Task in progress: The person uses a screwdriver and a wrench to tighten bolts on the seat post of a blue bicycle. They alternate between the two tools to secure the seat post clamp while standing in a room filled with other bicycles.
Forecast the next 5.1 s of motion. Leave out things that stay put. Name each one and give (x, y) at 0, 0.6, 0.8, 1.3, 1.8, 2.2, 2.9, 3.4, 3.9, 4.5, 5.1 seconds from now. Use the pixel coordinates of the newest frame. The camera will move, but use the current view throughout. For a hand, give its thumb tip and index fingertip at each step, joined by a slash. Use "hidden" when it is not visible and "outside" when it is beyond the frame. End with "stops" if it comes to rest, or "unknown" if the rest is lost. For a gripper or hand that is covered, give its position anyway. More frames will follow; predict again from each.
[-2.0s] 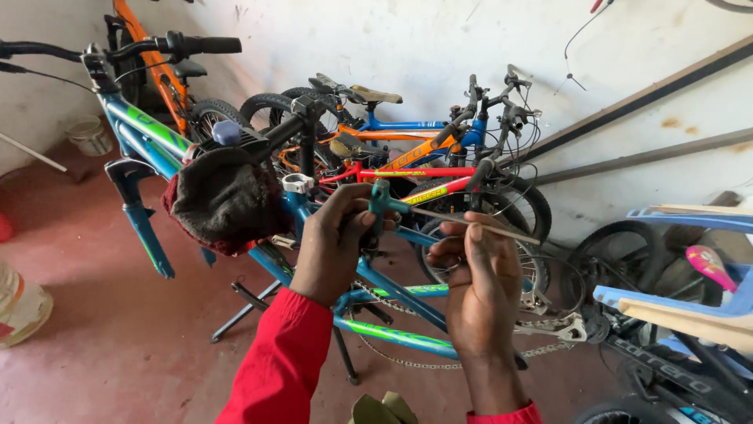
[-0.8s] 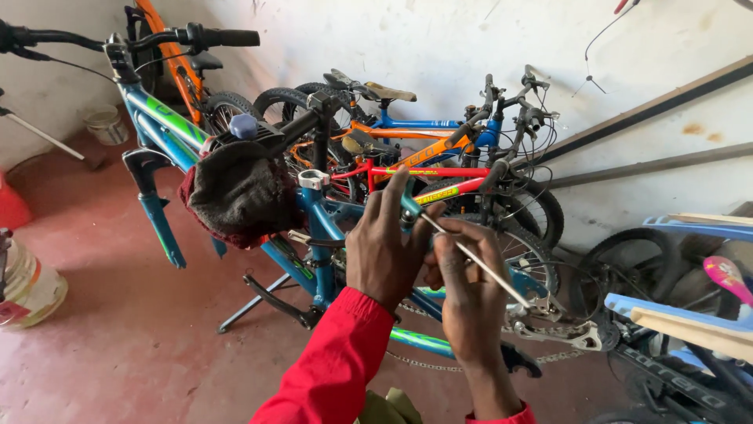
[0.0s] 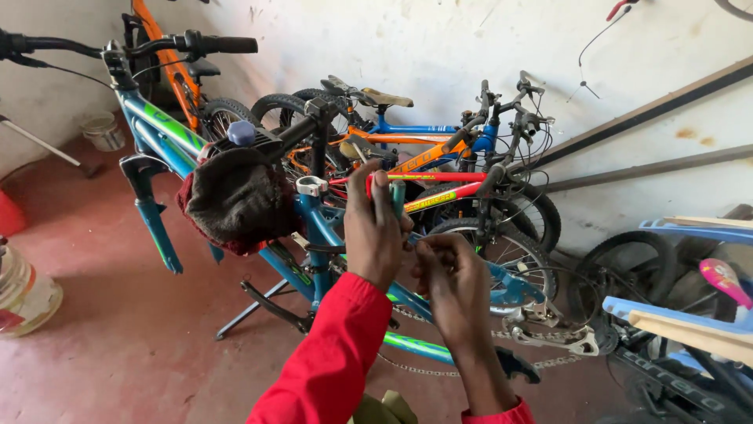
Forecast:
teal T-handle hex wrench: (398, 198) (392, 198) (392, 195) (403, 198) (389, 199) (398, 196) (400, 198) (400, 198) (471, 161) (430, 306) (425, 297)
black V-brake arm: (329, 249) (327, 254) (326, 252) (330, 255) (349, 250) (365, 245) (348, 250) (346, 244) (350, 251) (345, 256) (349, 248)
left hand: (383, 177)/(387, 171) (402, 194)/(406, 178) (404, 197)/(421, 193) (411, 219)/(397, 195) (399, 258)/(379, 238) (399, 247)/(380, 244) (360, 253)/(378, 261) (352, 253)/(393, 287) (346, 263)/(402, 271) (334, 240)/(375, 250) (346, 236)/(357, 233)
right hand: (419, 245)/(415, 249) (407, 261)/(401, 266) (401, 250)/(398, 258) (426, 205)/(432, 162) (357, 193)/(394, 205) (384, 179)/(402, 207) (378, 186)/(399, 208) (388, 183)/(400, 210) (444, 137)/(464, 173) (396, 295)/(417, 308) (394, 285)/(415, 298)

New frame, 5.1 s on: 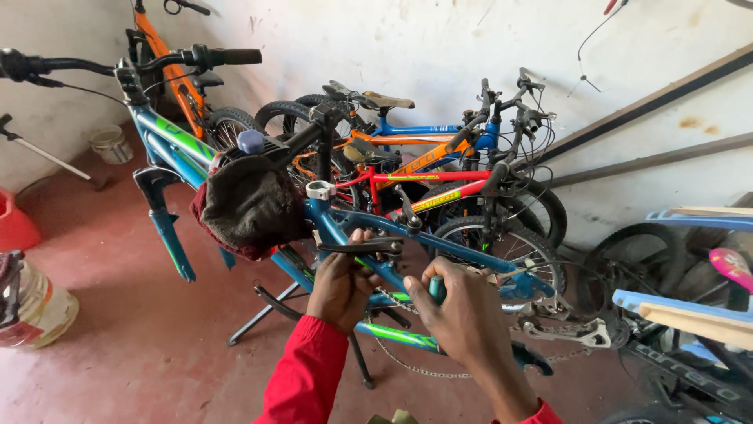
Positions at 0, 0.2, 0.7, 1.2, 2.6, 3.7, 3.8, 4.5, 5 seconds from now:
teal T-handle hex wrench: (437, 292) (417, 270) (414, 274) (427, 258) hidden (342, 313) (342, 312) (288, 354) (353, 339)
maroon and grey rag: (252, 206) (252, 206) (252, 206) (252, 206) (281, 380) (293, 348) (292, 348) (290, 323) (349, 326)
left hand: (357, 236)/(368, 233) (367, 238)/(372, 236) (364, 236)/(380, 225) (351, 262)/(367, 267) (250, 320)/(246, 329) (286, 301)/(283, 300) (286, 302)/(283, 300) (256, 271)/(285, 269) (308, 292)/(317, 320)
right hand: (406, 281)/(427, 293) (384, 259)/(406, 264) (381, 256)/(404, 267) (399, 245)/(415, 244) (279, 326)/(275, 313) (352, 273)/(348, 262) (352, 272)/(350, 265) (290, 293)/(284, 297) (369, 290)/(374, 304)

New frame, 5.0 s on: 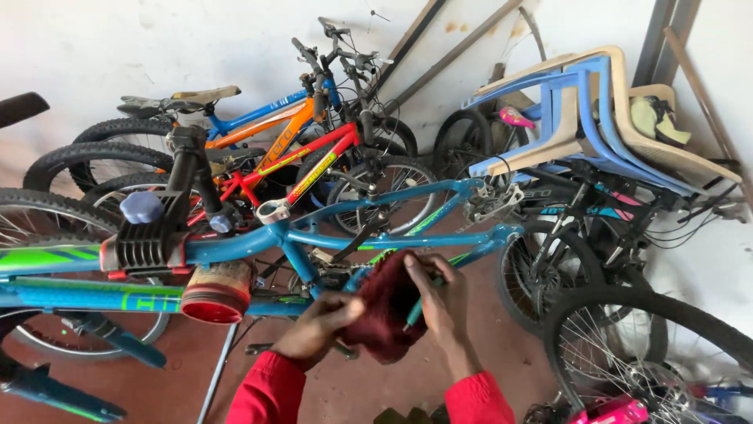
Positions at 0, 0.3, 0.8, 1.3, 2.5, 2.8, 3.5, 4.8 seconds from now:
teal T-handle hex wrench: (420, 306) (403, 378) (419, 365) hidden hidden hidden (418, 314) (467, 289)
maroon and grey rag: (386, 306) (384, 356) (371, 317) (403, 325) (395, 335) (399, 335) (389, 332) (393, 348)
black V-brake arm: (359, 238) (359, 238) (359, 238) (379, 249) (365, 239) (365, 239) (382, 248) (363, 237)
left hand: (365, 299)/(376, 318) (379, 290)/(379, 318) (371, 273)/(368, 275) (378, 254)/(376, 242) (387, 243)/(394, 258) (379, 246)/(385, 265) (384, 257)/(380, 232) (368, 246)/(382, 252)
right hand: (408, 262)/(411, 272) (361, 332)/(385, 362) (398, 294)/(397, 287) (411, 252)/(409, 237) (406, 265)/(411, 240) (409, 258)/(411, 237) (394, 264)/(399, 237) (401, 249)/(403, 244)

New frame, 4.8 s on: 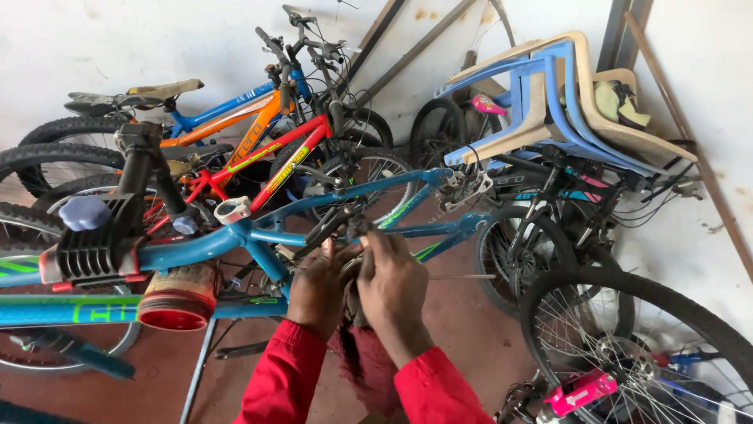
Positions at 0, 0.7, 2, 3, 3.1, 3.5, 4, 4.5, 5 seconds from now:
teal T-handle hex wrench: (433, 278) (414, 284) hidden hidden hidden (348, 273) (336, 277) hidden hidden
maroon and grey rag: (362, 342) (418, 310) (347, 264) (326, 283) (322, 285) (325, 281) (321, 281) stops
left hand: (332, 240)/(347, 245) (340, 245)/(362, 242) (338, 278)/(330, 256) (266, 245)/(270, 229) (262, 239)/(275, 230) (265, 220)/(273, 224) (267, 219)/(278, 235) (265, 223)/(274, 231) (268, 213)/(276, 227)
right hand: (365, 241)/(368, 236) (358, 240)/(363, 236) (369, 256)/(367, 243) (348, 199)/(334, 196) (342, 207)/(341, 194) (349, 204)/(345, 199) (345, 213)/(348, 228) (356, 195)/(348, 219) (348, 211)/(341, 208)

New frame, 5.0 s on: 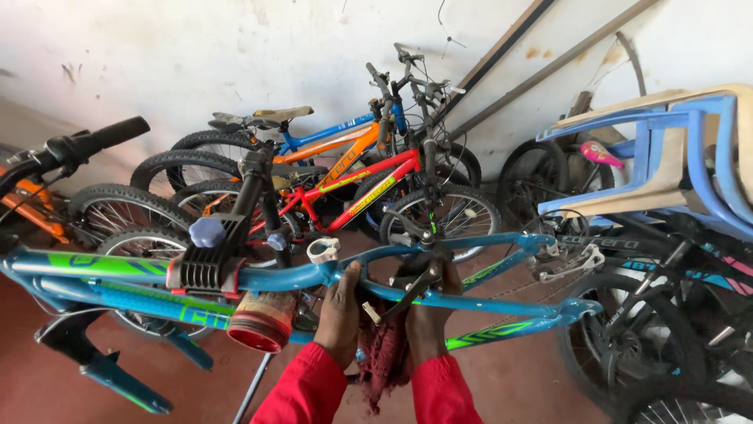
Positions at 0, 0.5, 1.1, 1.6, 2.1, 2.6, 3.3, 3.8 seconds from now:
teal T-handle hex wrench: hidden hidden (408, 314) (397, 401) (386, 279) (453, 227) (400, 397) (395, 413)
maroon and grey rag: (388, 332) (381, 330) (385, 345) (347, 359) (239, 296) (224, 284) stops
left hand: (354, 261)/(359, 277) (356, 261)/(381, 259) (351, 268)/(364, 265) outside/(332, 333) (194, 339)/(129, 315) (356, 322)/(345, 291) (370, 286)/(402, 280) (294, 258)/(281, 295)
right hand: (431, 267)/(424, 263) (407, 265)/(402, 260) (410, 316)/(399, 294) (355, 372)/(346, 361) (335, 246)/(361, 247) (439, 188)/(434, 194) (405, 329)/(397, 351) (397, 349)/(385, 363)

